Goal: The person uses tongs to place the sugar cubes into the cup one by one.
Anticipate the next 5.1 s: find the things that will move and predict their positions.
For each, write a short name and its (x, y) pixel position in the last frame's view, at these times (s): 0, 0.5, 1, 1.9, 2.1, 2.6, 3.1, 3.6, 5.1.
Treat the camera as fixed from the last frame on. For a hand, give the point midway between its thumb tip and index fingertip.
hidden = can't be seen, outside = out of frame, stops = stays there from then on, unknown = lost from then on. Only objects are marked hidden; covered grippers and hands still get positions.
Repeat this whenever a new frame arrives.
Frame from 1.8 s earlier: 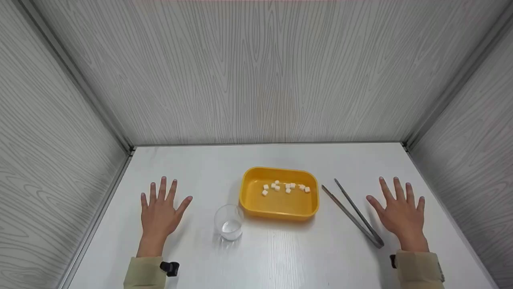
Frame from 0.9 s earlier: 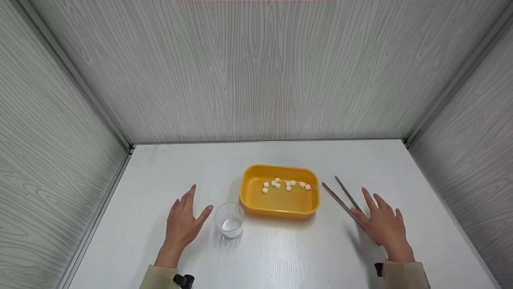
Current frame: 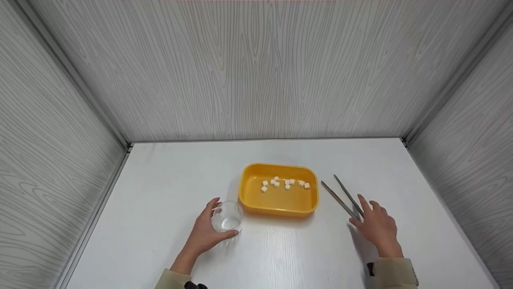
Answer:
metal tongs: (351, 206) (351, 206) (351, 206) (353, 202) (353, 198) (349, 187) (334, 189) (310, 197) (287, 194)
right hand: (352, 204) (353, 205) (354, 211) (358, 209) (358, 205) (353, 192) (340, 198) (320, 206) (297, 200)

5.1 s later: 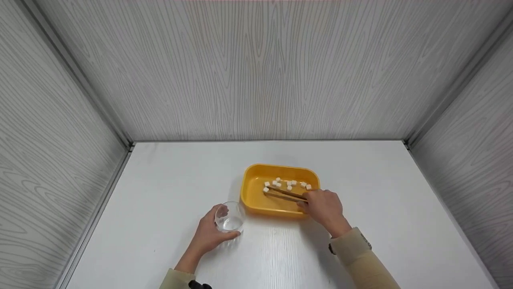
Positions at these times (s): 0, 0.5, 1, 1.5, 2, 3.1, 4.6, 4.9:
metal tongs: (289, 195) (290, 193) (287, 194) (274, 203) (264, 212) (291, 195) (286, 193) (286, 192)
white sugar cube: (266, 189) (267, 187) (260, 184) (245, 194) (234, 207) (234, 220) stops
right hand: (299, 201) (300, 200) (298, 201) (289, 209) (281, 219) (299, 201) (295, 198) (295, 198)

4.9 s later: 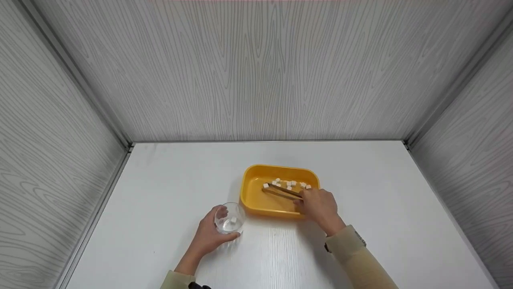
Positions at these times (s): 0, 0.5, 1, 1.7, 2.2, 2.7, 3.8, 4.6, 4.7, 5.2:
metal tongs: (285, 193) (285, 192) (286, 192) (270, 199) (263, 211) (275, 204) (297, 195) stops
white sugar cube: (265, 185) (265, 186) (265, 184) (245, 190) (234, 205) (227, 223) stops
right hand: (295, 199) (296, 198) (297, 198) (286, 205) (280, 216) (287, 209) (308, 203) stops

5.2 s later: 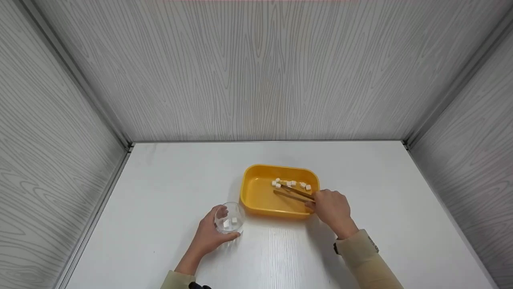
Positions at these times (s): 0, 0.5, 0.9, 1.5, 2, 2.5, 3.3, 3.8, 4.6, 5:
metal tongs: (297, 193) (297, 194) (297, 194) (297, 194) (291, 195) (275, 203) (263, 215) (271, 207) (292, 194) (294, 193)
white sugar cube: (278, 185) (277, 186) (277, 186) (277, 186) (267, 184) (248, 193) hidden hidden hidden hidden
right hand: (307, 202) (307, 200) (307, 201) (308, 200) (301, 202) (289, 211) (278, 222) (284, 215) (302, 202) (304, 200)

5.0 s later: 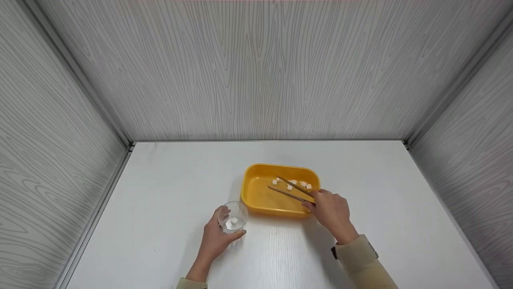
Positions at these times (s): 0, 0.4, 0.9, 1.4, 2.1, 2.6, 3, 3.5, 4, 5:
metal tongs: (294, 192) (295, 192) (295, 192) (293, 191) (292, 190) (293, 190) (291, 192) (282, 196) (268, 206) (275, 203)
white sugar cube: (275, 182) (275, 182) (275, 182) (275, 182) (273, 183) (274, 183) (269, 183) (256, 186) (240, 197) hidden
right hand: (304, 199) (304, 198) (303, 198) (302, 198) (302, 198) (302, 197) (301, 200) (293, 205) (284, 214) (287, 210)

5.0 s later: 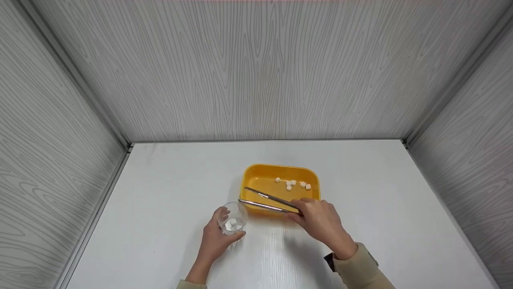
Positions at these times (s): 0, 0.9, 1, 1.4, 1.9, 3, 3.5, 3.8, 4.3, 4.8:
metal tongs: (275, 203) (294, 193) (295, 192) (297, 189) (297, 188) (296, 187) (293, 187) (286, 189) (270, 199) (263, 214)
white sugar cube: (277, 180) (277, 180) (277, 180) (277, 180) (277, 180) (277, 179) (272, 178) (263, 179) (244, 190) hidden
right hand: (287, 210) (305, 201) (306, 201) (307, 197) (305, 195) (305, 192) (302, 194) (297, 198) (286, 208) (281, 221)

